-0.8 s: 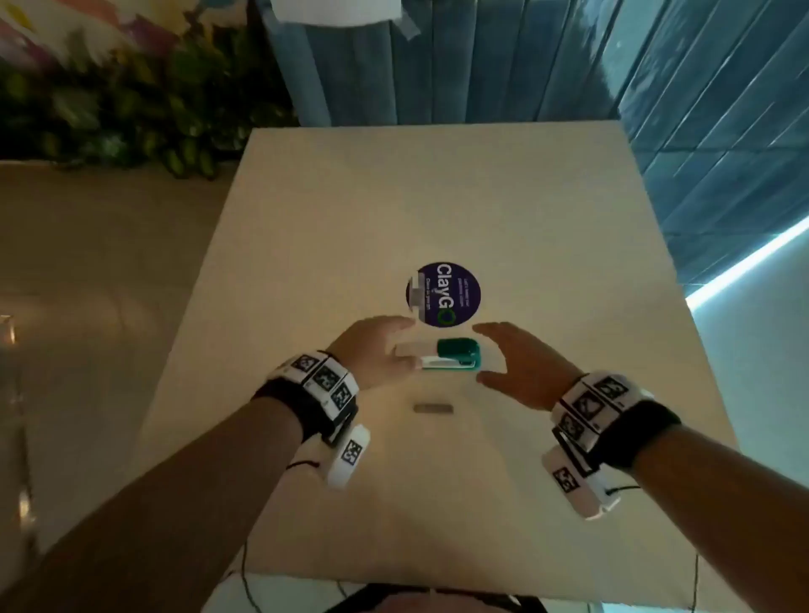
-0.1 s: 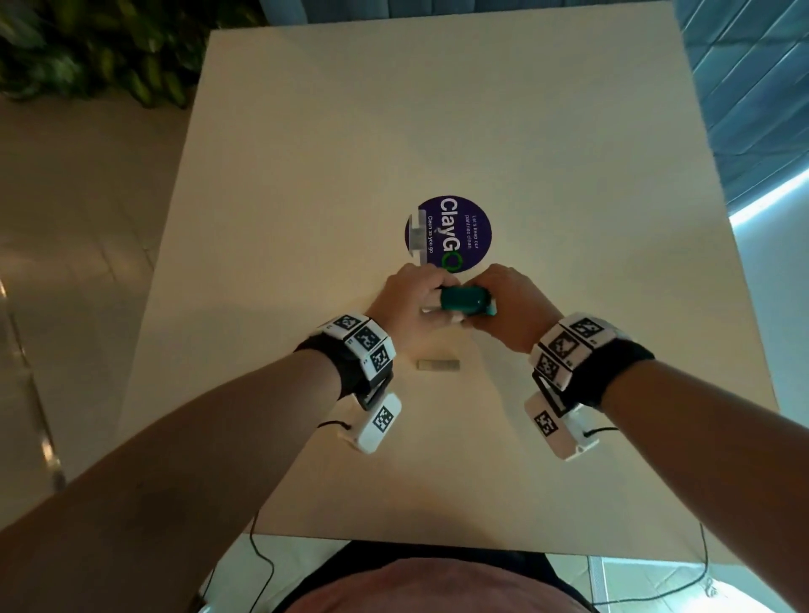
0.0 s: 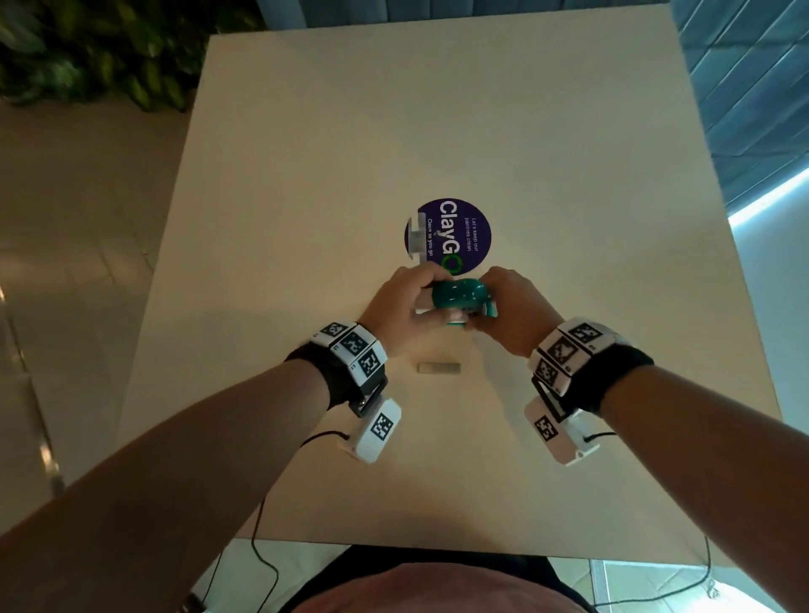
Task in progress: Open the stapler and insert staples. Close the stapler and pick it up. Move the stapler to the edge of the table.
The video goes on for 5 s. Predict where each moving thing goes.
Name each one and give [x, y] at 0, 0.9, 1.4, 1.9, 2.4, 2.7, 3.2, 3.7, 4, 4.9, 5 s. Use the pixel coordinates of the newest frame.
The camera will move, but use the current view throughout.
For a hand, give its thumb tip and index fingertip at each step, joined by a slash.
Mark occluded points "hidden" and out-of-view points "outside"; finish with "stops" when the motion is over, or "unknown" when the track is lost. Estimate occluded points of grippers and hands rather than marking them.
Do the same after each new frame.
teal and white stapler: [453, 303] [412, 308] [421, 310] [420, 307] [418, 308] [418, 309] [419, 309] [419, 310] [422, 310] [437, 303] [451, 304]
strip of metal staples: [439, 368] [439, 368] [437, 368] [468, 303] [461, 306] [461, 304] [461, 306] [452, 308] [457, 307] hidden hidden
left hand: [453, 317]/[451, 287] [359, 299]/[354, 289] [433, 316]/[433, 292] [430, 317]/[433, 294] [429, 318]/[432, 294] [430, 319]/[433, 294] [429, 317]/[432, 294] [429, 317]/[432, 293] [422, 318]/[430, 291] [418, 300]/[417, 264] [446, 311]/[448, 276]
right hand: [465, 325]/[467, 301] [467, 325]/[458, 305] [422, 385]/[423, 354] [456, 306]/[457, 299] [448, 313]/[449, 307] [446, 304]/[441, 306] [458, 319]/[451, 288] [463, 315]/[444, 302] [465, 322]/[462, 296] [468, 330]/[472, 292] [467, 329]/[473, 291]

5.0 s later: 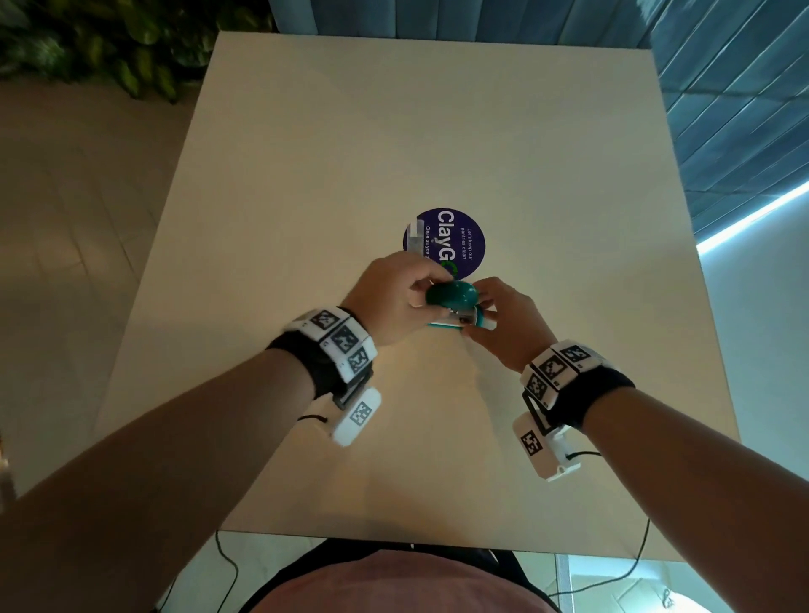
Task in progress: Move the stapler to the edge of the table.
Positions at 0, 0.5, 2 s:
teal and white stapler: [447, 307] [446, 310] [454, 96]
left hand: [444, 313]/[447, 280] [420, 330]/[425, 268] [424, 107]/[426, 89]
right hand: [461, 332]/[467, 296] [465, 330]/[463, 292] [477, 112]/[484, 94]

